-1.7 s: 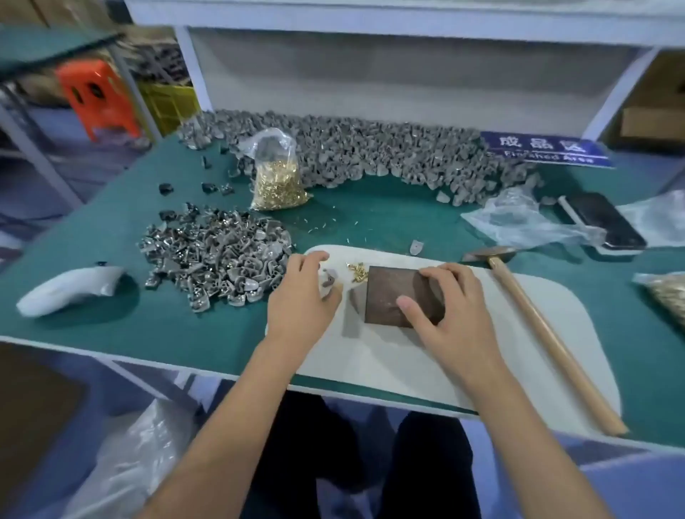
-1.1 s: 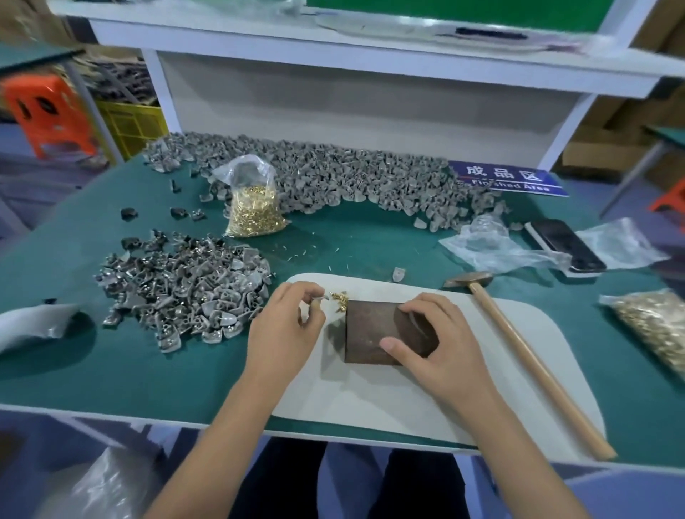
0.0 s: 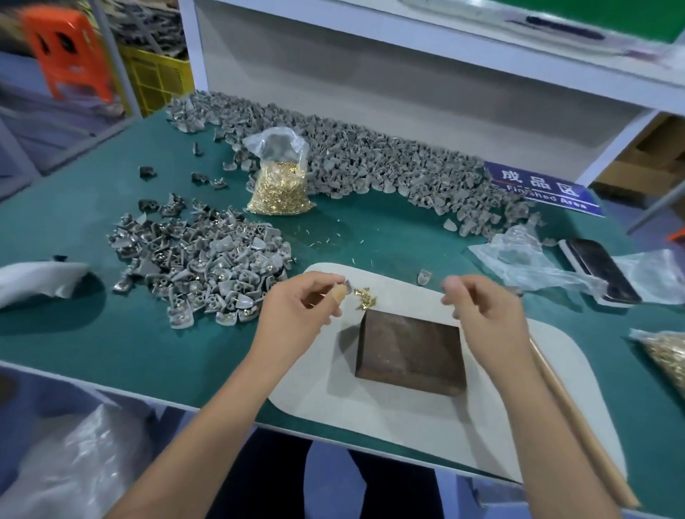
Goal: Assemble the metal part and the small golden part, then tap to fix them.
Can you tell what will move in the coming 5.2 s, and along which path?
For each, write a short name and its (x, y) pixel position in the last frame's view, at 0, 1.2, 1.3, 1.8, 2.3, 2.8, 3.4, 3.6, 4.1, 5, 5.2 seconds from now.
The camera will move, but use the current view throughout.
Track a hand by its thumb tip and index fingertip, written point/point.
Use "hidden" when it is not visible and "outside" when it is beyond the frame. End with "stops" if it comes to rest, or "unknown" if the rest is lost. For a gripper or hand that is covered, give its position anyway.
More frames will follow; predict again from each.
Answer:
small gray metal part: (345, 287) (374, 227) (374, 227) (400, 284) (390, 283) (395, 283) (268, 278) (260, 278) hidden hidden hidden
small gray metal part: (424, 277) (424, 277) (424, 277) (424, 277) (424, 277) (424, 277) (424, 277) (424, 277) (424, 277) (419, 279) (400, 281)
left hand: (340, 286)/(346, 285) (366, 228)/(365, 226) (366, 229)/(365, 228) (391, 289)/(392, 277) (384, 286)/(388, 274) (383, 286)/(386, 271) (281, 269)/(279, 263) (274, 272)/(275, 267) (297, 269)/(298, 261) (422, 267)/(429, 258) (389, 269)/(400, 267)
right hand: (454, 277)/(440, 293) (363, 284)/(358, 282) (376, 277)/(375, 278) (421, 289)/(419, 283) (399, 287)/(398, 277) (424, 281)/(420, 274) (401, 288)/(397, 298) (398, 288)/(394, 298) (400, 288)/(396, 295) (449, 276)/(441, 281) (430, 277)/(424, 282)

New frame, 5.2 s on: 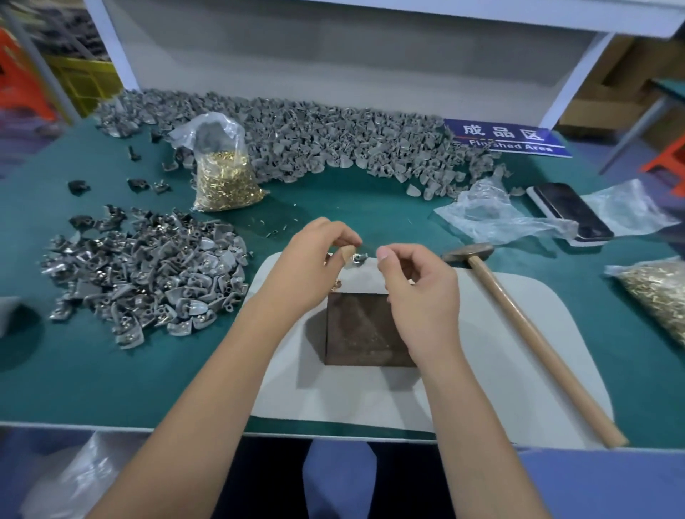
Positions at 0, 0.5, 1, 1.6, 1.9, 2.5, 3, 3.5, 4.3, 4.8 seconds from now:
small gray metal part: (359, 259) (358, 265) (356, 258) (351, 268) (351, 273) (348, 267) (350, 272) (349, 269) (346, 274) (349, 281)
left hand: (346, 248)/(357, 244) (361, 260)/(362, 245) (364, 258)/(370, 257) (344, 262)/(349, 254) (343, 261)/(351, 256) (345, 266)/(349, 255) (346, 271)/(355, 266) (346, 270)/(352, 262) (340, 269)/(344, 261) (338, 280)/(345, 271)
right hand: (385, 250)/(379, 255) (399, 246)/(392, 255) (397, 246)/(390, 254) (360, 269)/(353, 262) (365, 262)/(358, 258) (359, 266)/(355, 267) (360, 268)/(352, 272) (362, 268)/(353, 266) (360, 271)/(354, 272) (363, 280)/(354, 286)

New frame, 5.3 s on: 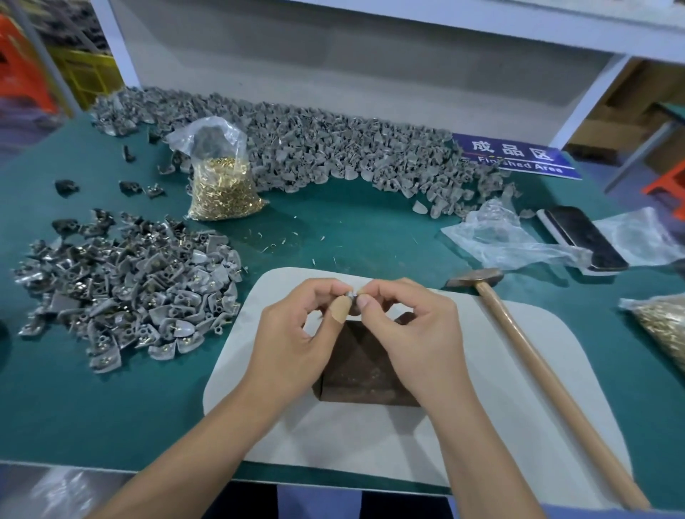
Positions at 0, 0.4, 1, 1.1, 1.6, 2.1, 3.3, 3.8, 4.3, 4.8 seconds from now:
wooden-handled hammer: (548, 380) (548, 380) (548, 380) (548, 380) (550, 368) (548, 391) (512, 433) stops
small gray metal part: (353, 299) (352, 303) (356, 296) (358, 302) (394, 344) (375, 338) stops
left hand: (343, 298)/(347, 290) (342, 303)/(349, 291) (343, 294)/(345, 286) (347, 299)/(350, 294) (387, 342)/(387, 341) (362, 332)/(360, 333) stops
right hand: (363, 302)/(360, 306) (363, 304)/(356, 308) (397, 279)/(382, 271) (431, 276)/(416, 265) (520, 333)/(520, 330) (494, 340)/(483, 339) (453, 371)/(430, 333) (453, 369)/(435, 339) (453, 367)/(431, 334) (453, 376)/(434, 345)

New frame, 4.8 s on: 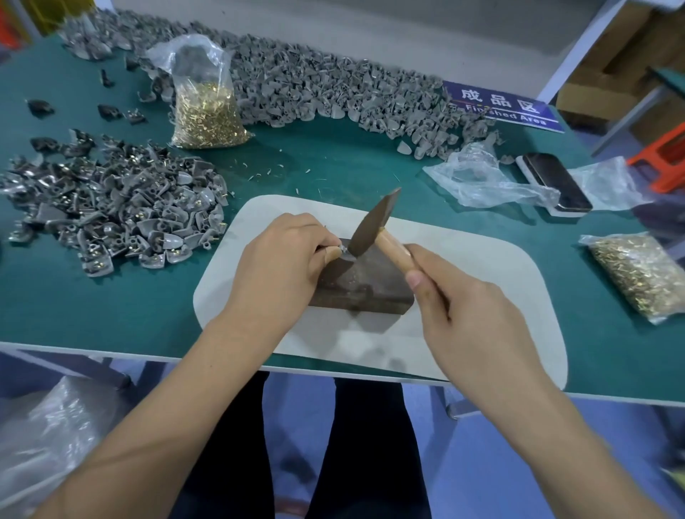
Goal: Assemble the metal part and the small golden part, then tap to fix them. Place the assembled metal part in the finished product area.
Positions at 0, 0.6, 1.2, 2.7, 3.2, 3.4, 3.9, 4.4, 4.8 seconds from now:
wooden-handled hammer: (460, 308) (471, 308) (450, 292) stops
small gray metal part: (347, 253) (350, 253) (243, 215) hidden hidden hidden hidden hidden hidden
heap of gray metal parts: (353, 94) (353, 94) (353, 94) (353, 94) (332, 90) (334, 93) (327, 108) (323, 123) (329, 147)
left hand: (336, 244)/(336, 247) (337, 245)/(337, 246) (230, 215)/(237, 208) (354, 107)/(349, 109) (310, 67)/(278, 68) (299, 64)/(261, 52) (291, 54)/(252, 48) (313, 69)/(306, 68) (318, 89)/(312, 84)
right hand: (416, 271)/(402, 247) (449, 271)/(437, 247) (254, 212)/(253, 212) (380, 104)/(374, 109) (354, 73)/(359, 81) (367, 57)/(384, 68) (374, 51)/(395, 67) (329, 58)/(331, 61) (325, 81)/(324, 81)

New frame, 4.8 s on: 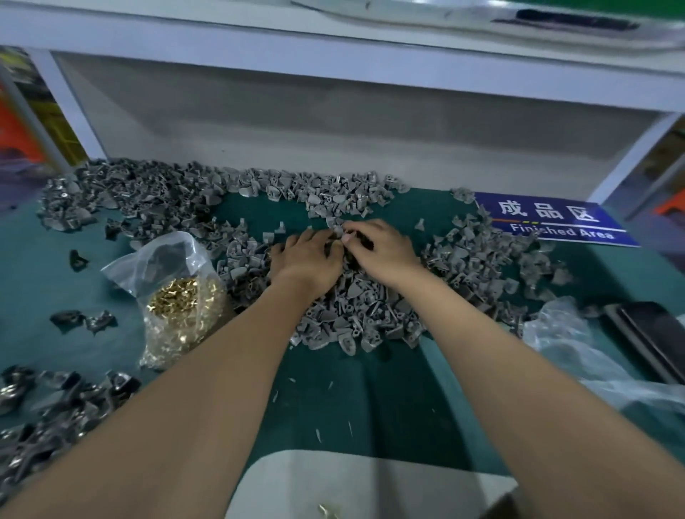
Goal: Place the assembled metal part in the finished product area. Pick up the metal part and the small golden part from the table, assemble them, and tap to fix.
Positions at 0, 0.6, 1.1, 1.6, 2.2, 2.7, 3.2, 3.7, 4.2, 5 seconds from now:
small gray metal part: hidden hidden hidden hidden hidden hidden hidden hidden (321, 491) (294, 497)
heap of gray metal parts: (353, 300) (365, 362) (355, 366) (357, 357) (374, 368) (366, 356) stops
left hand: (336, 240)/(327, 227) (349, 299)/(341, 280) (292, 262)/(250, 248) (330, 260)/(316, 261) (341, 348)/(351, 324) (292, 461)/(293, 464) (221, 467)/(229, 469) (309, 500)/(307, 503) (303, 495)/(305, 497) (292, 501)/(297, 486)
right hand: (344, 233)/(341, 226) (365, 293)/(361, 282) (463, 249)/(468, 242) (446, 253)/(442, 250) (408, 351)/(389, 330) outside (314, 507)/(328, 518) (359, 452)/(351, 421) (341, 468)/(347, 463) (343, 485)/(338, 483)

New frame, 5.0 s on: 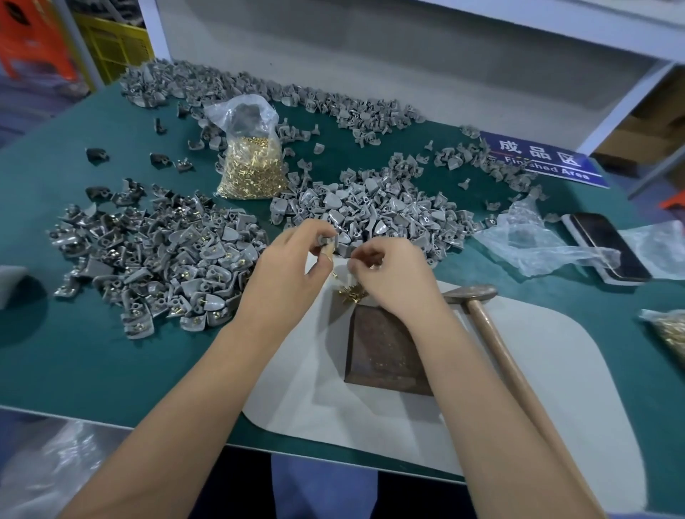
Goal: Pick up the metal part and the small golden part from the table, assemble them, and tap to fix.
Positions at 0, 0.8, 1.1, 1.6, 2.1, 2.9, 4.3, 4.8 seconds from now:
wooden-handled hammer: (522, 385) (522, 385) (522, 385) (522, 385) (522, 385) (522, 385) (543, 402) (523, 411)
small gray metal part: (327, 245) (398, 343) (398, 342) (395, 344) (397, 344) (394, 342) (407, 339) (403, 341)
left hand: (325, 250)/(331, 236) (384, 343)/(388, 337) (385, 345)/(390, 336) (387, 346)/(392, 337) (388, 346)/(391, 337) (383, 346)/(388, 333) (395, 330)/(393, 329) (389, 336)/(392, 330)
right hand: (353, 263)/(350, 264) (408, 332)/(407, 333) (411, 340)/(407, 342) (410, 343)/(404, 343) (413, 345)/(407, 347) (406, 340)/(400, 344) (506, 356)/(475, 348) (484, 369)/(454, 350)

